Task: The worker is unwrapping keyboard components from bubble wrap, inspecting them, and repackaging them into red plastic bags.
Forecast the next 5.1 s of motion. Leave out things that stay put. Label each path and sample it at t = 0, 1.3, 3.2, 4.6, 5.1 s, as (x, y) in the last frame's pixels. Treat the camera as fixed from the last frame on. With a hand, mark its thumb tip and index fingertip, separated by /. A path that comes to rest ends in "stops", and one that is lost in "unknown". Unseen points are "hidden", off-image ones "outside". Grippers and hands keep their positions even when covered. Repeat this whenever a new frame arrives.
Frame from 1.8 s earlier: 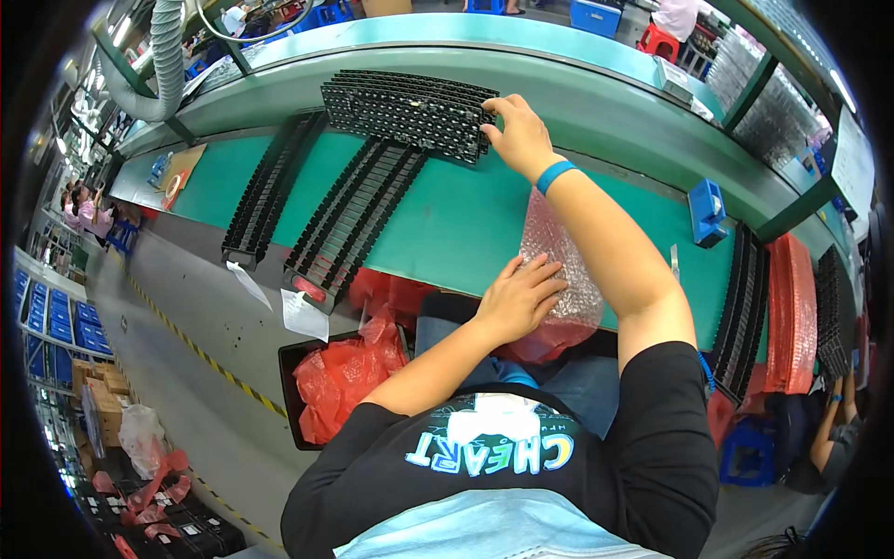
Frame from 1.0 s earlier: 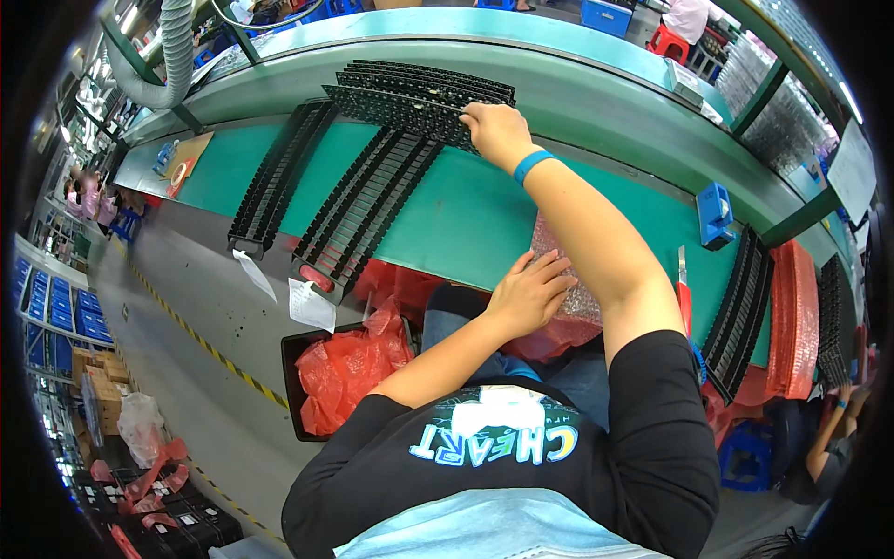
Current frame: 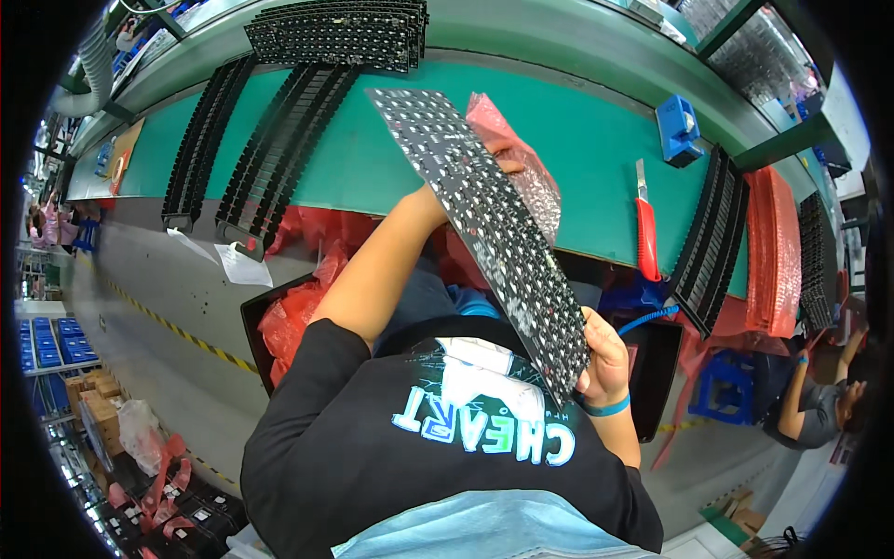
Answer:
pink bubble wrap sheet: (522, 175) (548, 188) (548, 188) (552, 180) (557, 193)
left hand: (498, 180)/(511, 163) (484, 166)/(479, 134) (495, 234)/(507, 203) (504, 234)/(511, 203) (507, 233)/(512, 203)
right hand: (591, 326)/(571, 315) (512, 319)/(489, 321) (669, 268)/(688, 249) (525, 113)/(535, 111) (519, 123)/(534, 124)

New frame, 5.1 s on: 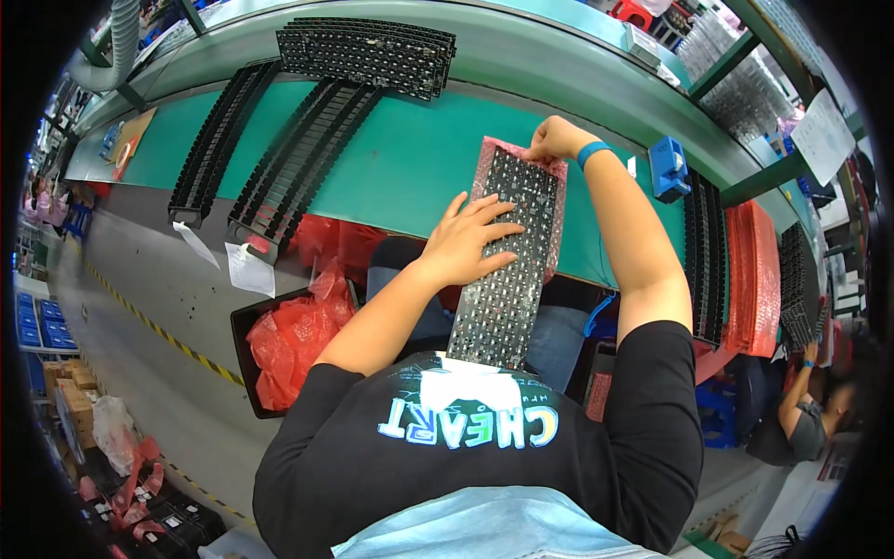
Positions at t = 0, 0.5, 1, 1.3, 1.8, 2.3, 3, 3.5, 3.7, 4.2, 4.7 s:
black keyboard circuit board: (507, 257) (518, 244) (586, 140) (632, 134) (650, 128) (595, 88) (513, 190) (511, 192) (507, 184) (498, 195) (486, 195)
pink bubble wrap sheet: (555, 224) (567, 213) (547, 243) (557, 245) (542, 225) (527, 200) (513, 190) (511, 192) (507, 184) (498, 195) (486, 195)
left hand: (512, 256)/(517, 229) (509, 238)/(501, 194) (491, 310)/(511, 282) (502, 303)/(508, 292) (475, 297)/(481, 293) (485, 272)/(488, 270) (481, 266)/(487, 265) (467, 272)/(474, 269) (483, 272)/(489, 270) (360, 299)/(362, 300) (325, 332)/(333, 335)
right hand: (525, 156)/(538, 158) (537, 133)/(545, 136) (736, 33)/(732, 26) (759, 21)/(757, 13) (767, 51)/(764, 45) (682, 86)/(671, 66) (520, 275)/(521, 277) (534, 271)/(527, 269) (531, 270)/(519, 266) (521, 286)/(513, 263) (465, 321)/(463, 322)

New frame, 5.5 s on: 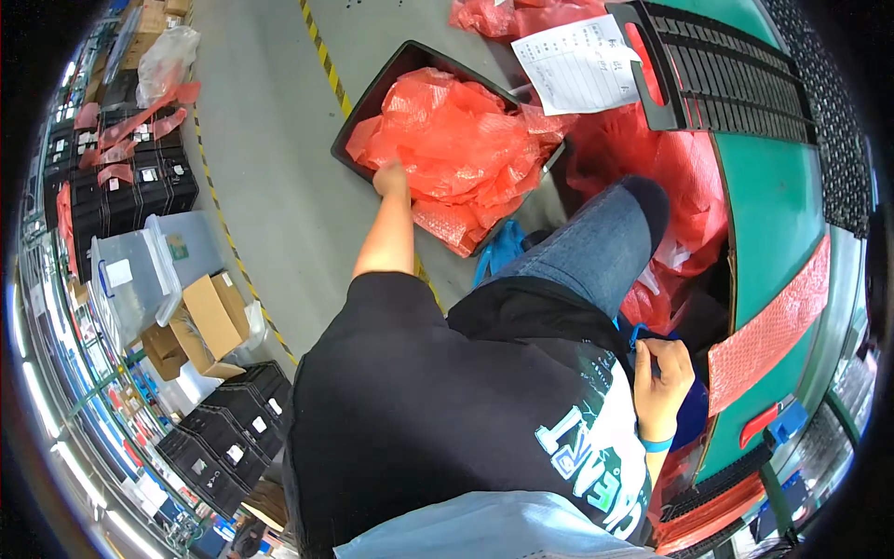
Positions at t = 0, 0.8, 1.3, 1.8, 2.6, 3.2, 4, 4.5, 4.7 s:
long pink bubble wrap strip: (426, 189) (432, 172) (558, 331) (693, 325) (639, 345) (650, 294) (655, 335) (642, 334) (642, 348)
left hand: (408, 159)/(407, 166) (406, 154)/(417, 155) (537, 400)/(595, 392) (565, 251)/(570, 224) (644, 149)/(647, 153) (658, 230)/(681, 250) (657, 318)/(667, 307) (657, 308)/(672, 299) (695, 325)/(701, 315)
right hand: (642, 346)/(644, 347) (628, 348)/(632, 346) (611, 361)/(616, 329) (738, 442)/(748, 447) (663, 469)/(666, 465) (637, 360)/(638, 356) (651, 346)/(659, 324) (705, 382)/(703, 365) (713, 375)/(710, 360)

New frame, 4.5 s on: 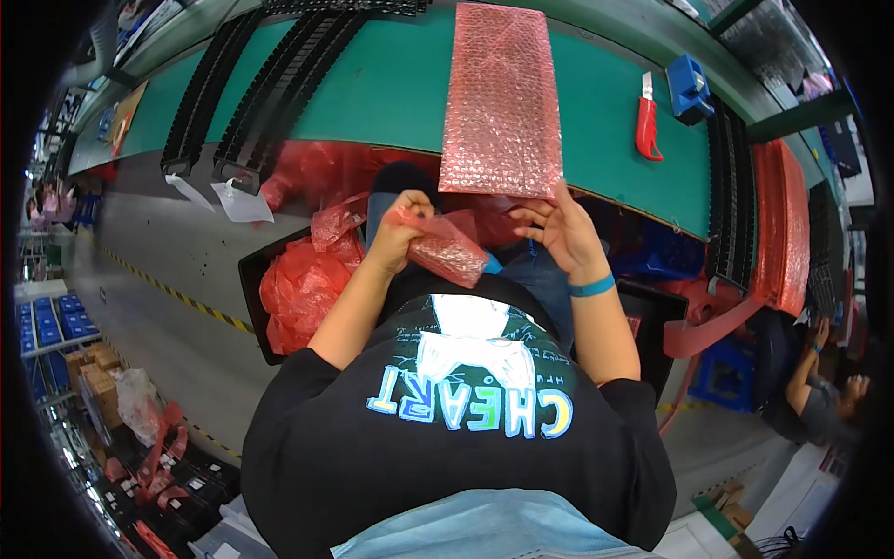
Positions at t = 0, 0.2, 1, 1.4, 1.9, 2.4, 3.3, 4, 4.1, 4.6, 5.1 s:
black keyboard circuit board: (501, 101) (499, 101) (519, 123) (517, 131) stops
pink bubble wrap sheet: (501, 101) (499, 101) (519, 123) (517, 132) stops
long pink bubble wrap strip: (450, 246) (449, 253) (503, 232) (427, 253) (441, 234) (453, 212) (276, 299) (391, 246) (362, 268) (313, 289) (339, 247)
left hand: (424, 225)/(435, 205) (446, 194)/(457, 180) (446, 188)/(467, 148) (415, 223)/(428, 207) (403, 175)/(410, 180) (419, 177)/(418, 174) (117, 430)/(119, 434) (361, 262)/(378, 238) (305, 294)/(323, 278) (223, 323)/(214, 314) (354, 251)/(354, 235)
right hand: (541, 193)/(526, 190) (535, 182)/(518, 180) (569, 179)/(547, 178) (518, 233)/(512, 224) (485, 228)/(493, 238) (501, 224)/(506, 230) (464, 235)/(455, 213) (416, 285)/(410, 288) (443, 231)/(437, 233) (414, 224)/(401, 210) (412, 283)/(399, 272)

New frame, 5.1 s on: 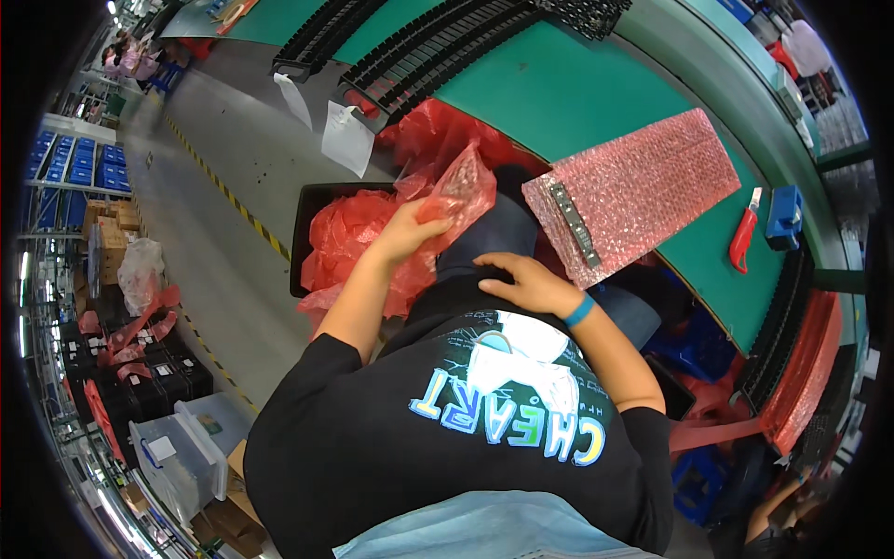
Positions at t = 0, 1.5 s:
long pink bubble wrap strip: (433, 217) (475, 279)
left hand: (446, 227)/(452, 211) (468, 296)/(472, 286)
right hand: (490, 282)/(480, 266) (520, 294)/(515, 287)

